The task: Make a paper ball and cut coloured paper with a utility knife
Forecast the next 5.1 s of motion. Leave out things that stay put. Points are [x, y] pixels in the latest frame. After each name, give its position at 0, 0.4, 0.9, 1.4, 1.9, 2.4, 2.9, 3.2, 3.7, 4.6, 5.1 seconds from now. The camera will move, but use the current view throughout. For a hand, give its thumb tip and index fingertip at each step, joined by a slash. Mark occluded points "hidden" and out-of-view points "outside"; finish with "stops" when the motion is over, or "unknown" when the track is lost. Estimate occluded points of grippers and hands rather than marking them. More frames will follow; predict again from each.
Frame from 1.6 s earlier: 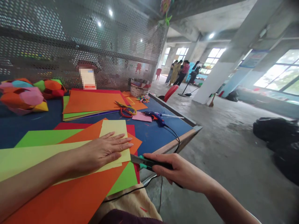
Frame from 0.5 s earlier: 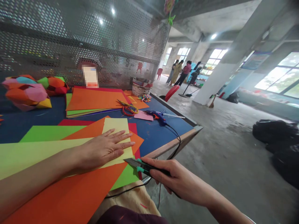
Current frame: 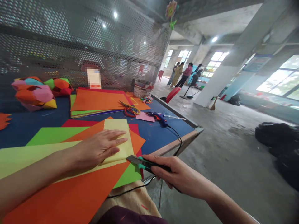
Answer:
black and green utility knife: [147, 165] [146, 166] [144, 169] [140, 170] [137, 172] [133, 172] [129, 174] [127, 175] [123, 174] [140, 123] hidden
small pale yellow paper piece: [118, 130] [119, 130] [118, 131] [117, 132] [117, 131] [117, 130] [117, 131] [117, 131] [117, 131] [120, 139] [118, 146]
left hand: [121, 148]/[128, 138] [120, 155]/[130, 144] [121, 152]/[130, 145] [121, 152]/[130, 145] [120, 152]/[130, 146] [121, 154]/[131, 144] [121, 154]/[130, 144] [121, 153]/[130, 144] [121, 154]/[131, 144] [123, 155]/[119, 140] [110, 144]/[110, 135]
right hand: [150, 167]/[139, 158] [150, 168]/[139, 158] [148, 173]/[138, 160] [143, 174]/[136, 160] [138, 175]/[131, 162] [136, 176]/[128, 163] [134, 178]/[123, 165] [131, 180]/[118, 167] [126, 179]/[115, 166] [145, 127]/[142, 122] [116, 126]/[112, 119]

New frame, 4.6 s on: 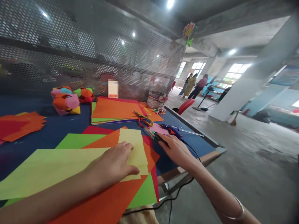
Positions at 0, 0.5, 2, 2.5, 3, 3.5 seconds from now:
small pale yellow paper piece: [134, 151] [131, 158] [128, 157] [128, 156] [128, 158] [125, 141]
folded pale yellow paper triangle: hidden [129, 133] [110, 119] stops
left hand: [137, 169]/[133, 151] [124, 155]/[124, 145] [120, 131]/[118, 128] [125, 135]/[120, 130] [127, 132]/[121, 128] [128, 135]/[117, 124]
right hand: [160, 141]/[156, 135] [132, 137]/[127, 129] [131, 135]/[131, 131] [130, 135]/[131, 131] [128, 136]/[129, 132] [131, 115]/[132, 117]

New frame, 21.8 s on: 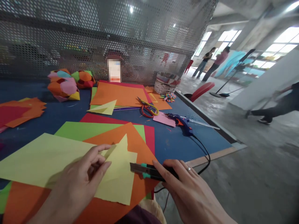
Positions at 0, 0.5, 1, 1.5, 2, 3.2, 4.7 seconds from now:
black and green utility knife: [152, 171] [152, 177] [149, 183] [147, 190] [140, 195] [133, 196] [124, 198]
small pale yellow paper piece: [117, 159] [117, 165] [118, 165] [118, 164] [117, 164] [114, 164] [111, 168]
left hand: [109, 160]/[108, 150] [117, 165]/[134, 158] [120, 169]/[134, 157] [120, 169]/[133, 158] [120, 170]/[134, 159] [120, 170]/[134, 159] [115, 169]/[130, 158]
right hand: [173, 180]/[153, 162] [173, 187]/[152, 168] [158, 197]/[146, 174] [158, 204]/[144, 179] [153, 208]/[137, 181] [151, 218]/[133, 187] [135, 215]/[122, 188]

